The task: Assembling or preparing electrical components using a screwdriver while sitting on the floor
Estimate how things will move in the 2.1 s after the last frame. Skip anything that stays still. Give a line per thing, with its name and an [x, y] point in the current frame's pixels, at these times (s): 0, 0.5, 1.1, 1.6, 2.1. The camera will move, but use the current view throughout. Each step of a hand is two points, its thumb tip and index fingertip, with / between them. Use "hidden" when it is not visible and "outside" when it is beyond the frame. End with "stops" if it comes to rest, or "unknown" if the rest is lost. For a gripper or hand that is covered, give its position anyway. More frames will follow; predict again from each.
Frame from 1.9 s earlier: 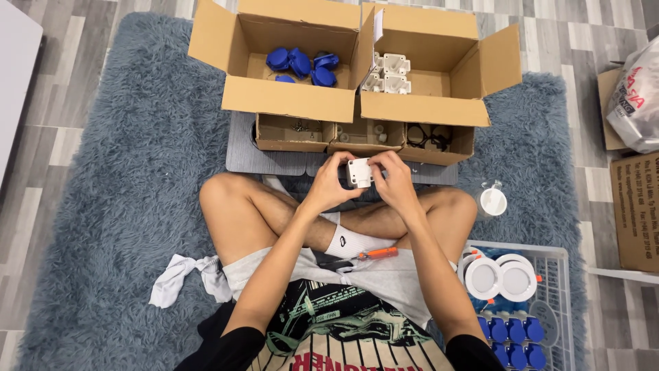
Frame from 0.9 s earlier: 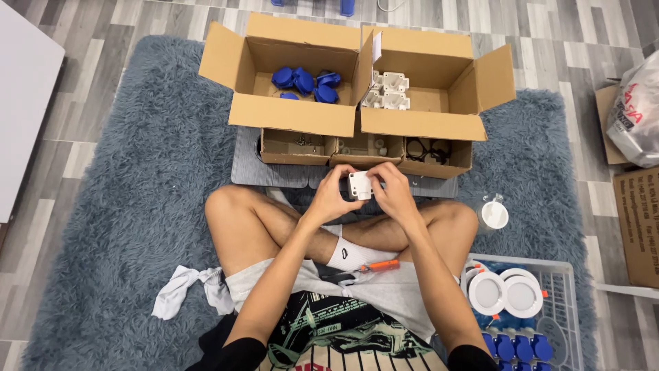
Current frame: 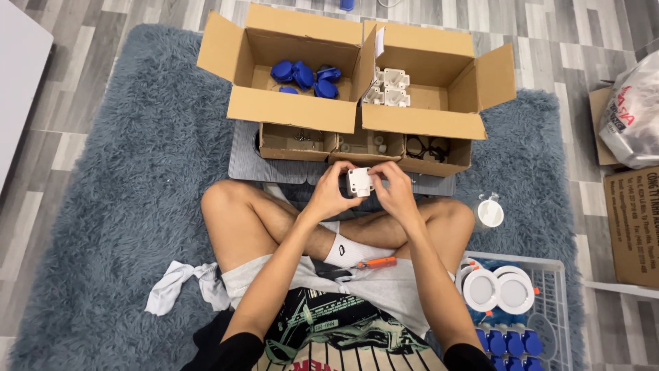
white plastic socket housing: [359, 182] [332, 195] [358, 217] [361, 229] [365, 230]
left hand: [362, 201]/[354, 168] [318, 190]/[330, 181] [357, 237]/[361, 213] [360, 234]/[361, 213] [359, 230]/[362, 205]
right hand: [374, 175]/[369, 173] [368, 179]/[362, 178] [360, 227]/[362, 200] [361, 250]/[369, 213] [368, 253]/[374, 219]

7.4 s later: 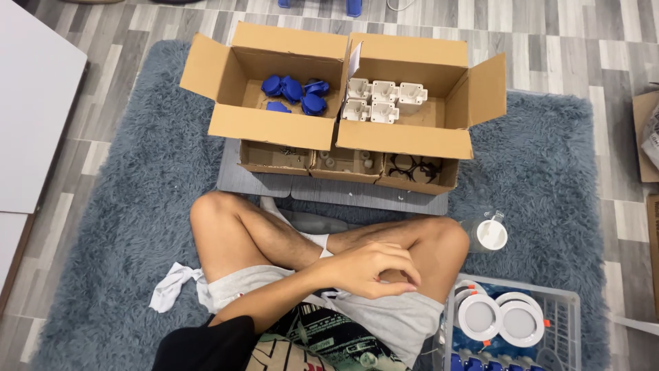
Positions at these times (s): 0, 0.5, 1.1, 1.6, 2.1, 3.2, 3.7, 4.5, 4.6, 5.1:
white socket with blue cap: hidden hidden [533, 338] [331, 218] [318, 201] stops
left hand: [410, 288]/[413, 287] [363, 283]/[366, 280] [336, 280]/[342, 271] [320, 238]/[323, 212] [313, 214]/[316, 192] [312, 204]/[319, 195] [318, 202]/[311, 194] [308, 203]/[317, 195] [309, 202]/[316, 194] [317, 204]/[315, 193]

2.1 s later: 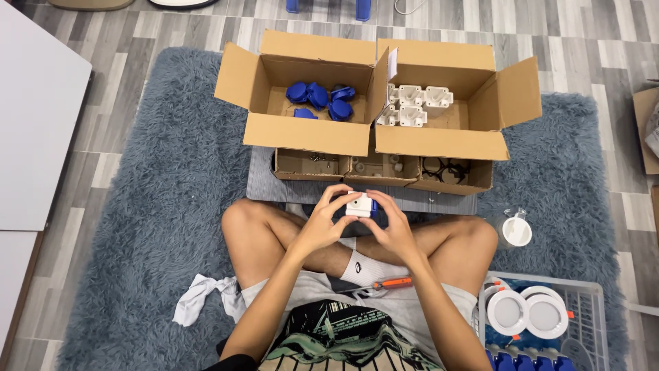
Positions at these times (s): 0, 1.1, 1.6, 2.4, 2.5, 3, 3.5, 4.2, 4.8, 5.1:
orange-handled screwdriver: [383, 284] [383, 284] [383, 284] [383, 284] [383, 284] [383, 284] [383, 284] [381, 285] [384, 278] [396, 265]
left hand: [358, 218]/[361, 196] [356, 208]/[364, 199] [362, 206]/[356, 198] [354, 207]/[363, 199] [355, 206]/[362, 198] [362, 208]/[361, 197] [365, 203]/[368, 198] [378, 280]/[379, 271] [381, 283]/[383, 273] [383, 267]/[393, 258]
right hand: [361, 220]/[367, 195] [359, 217]/[367, 195] [358, 217]/[366, 195] [359, 217]/[367, 194] [359, 217]/[367, 194] [358, 217]/[366, 195] [358, 217]/[367, 195] [357, 217]/[366, 194] [390, 261]/[392, 246] [413, 274]/[408, 259]

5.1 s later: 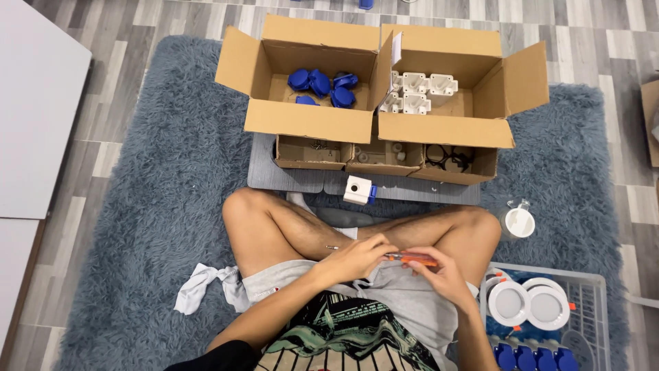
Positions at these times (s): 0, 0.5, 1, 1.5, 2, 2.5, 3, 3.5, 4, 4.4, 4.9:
orange-handled screwdriver: [396, 257] [434, 229] [431, 223] stops
left hand: [383, 257]/[393, 249] [368, 211]/[374, 189] [371, 202]/[377, 189] [371, 203]/[374, 191] [371, 203]/[374, 192] [371, 203]/[373, 190] [371, 203]/[374, 183] stops
right hand: [412, 265]/[408, 250] [463, 235]/[460, 227] [459, 229]/[455, 222] [453, 229]/[452, 222] [454, 224]/[447, 217] [449, 228]/[447, 220] [447, 226]/[446, 217] [450, 226]/[449, 217] [450, 223]/[448, 215] [455, 216]/[443, 216] [455, 219]/[445, 221]

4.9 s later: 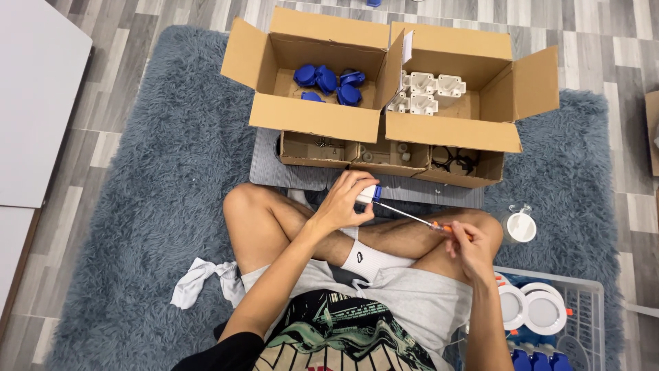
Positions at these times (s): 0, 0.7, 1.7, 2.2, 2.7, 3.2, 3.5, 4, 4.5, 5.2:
right hand: [457, 222]/[446, 224] [456, 225]/[450, 220] [456, 224]/[454, 217] [457, 222]/[456, 215] [460, 222]/[456, 216] [462, 218]/[455, 213] [459, 223]/[458, 213] [459, 224]/[457, 217] [458, 223]/[455, 215] [465, 228]/[464, 220]

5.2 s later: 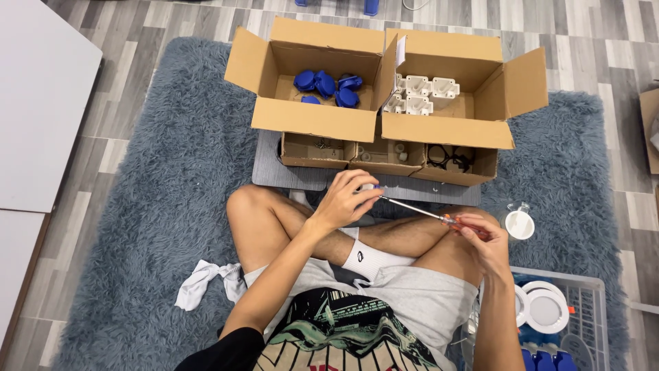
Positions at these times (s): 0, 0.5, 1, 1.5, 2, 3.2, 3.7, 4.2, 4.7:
left hand: [377, 197]/[383, 189] [343, 156]/[344, 155] [369, 201]/[371, 175] [368, 204]/[377, 184] [365, 206]/[374, 197] [372, 203]/[372, 197] [372, 202]/[374, 194] [370, 204]/[375, 192] [367, 206]/[374, 194]
right hand: [463, 228]/[463, 220] [467, 228]/[466, 219] [468, 227]/[464, 213] [472, 222]/[463, 213] [469, 224]/[461, 217] [463, 222]/[454, 217] [453, 227]/[449, 218] stops

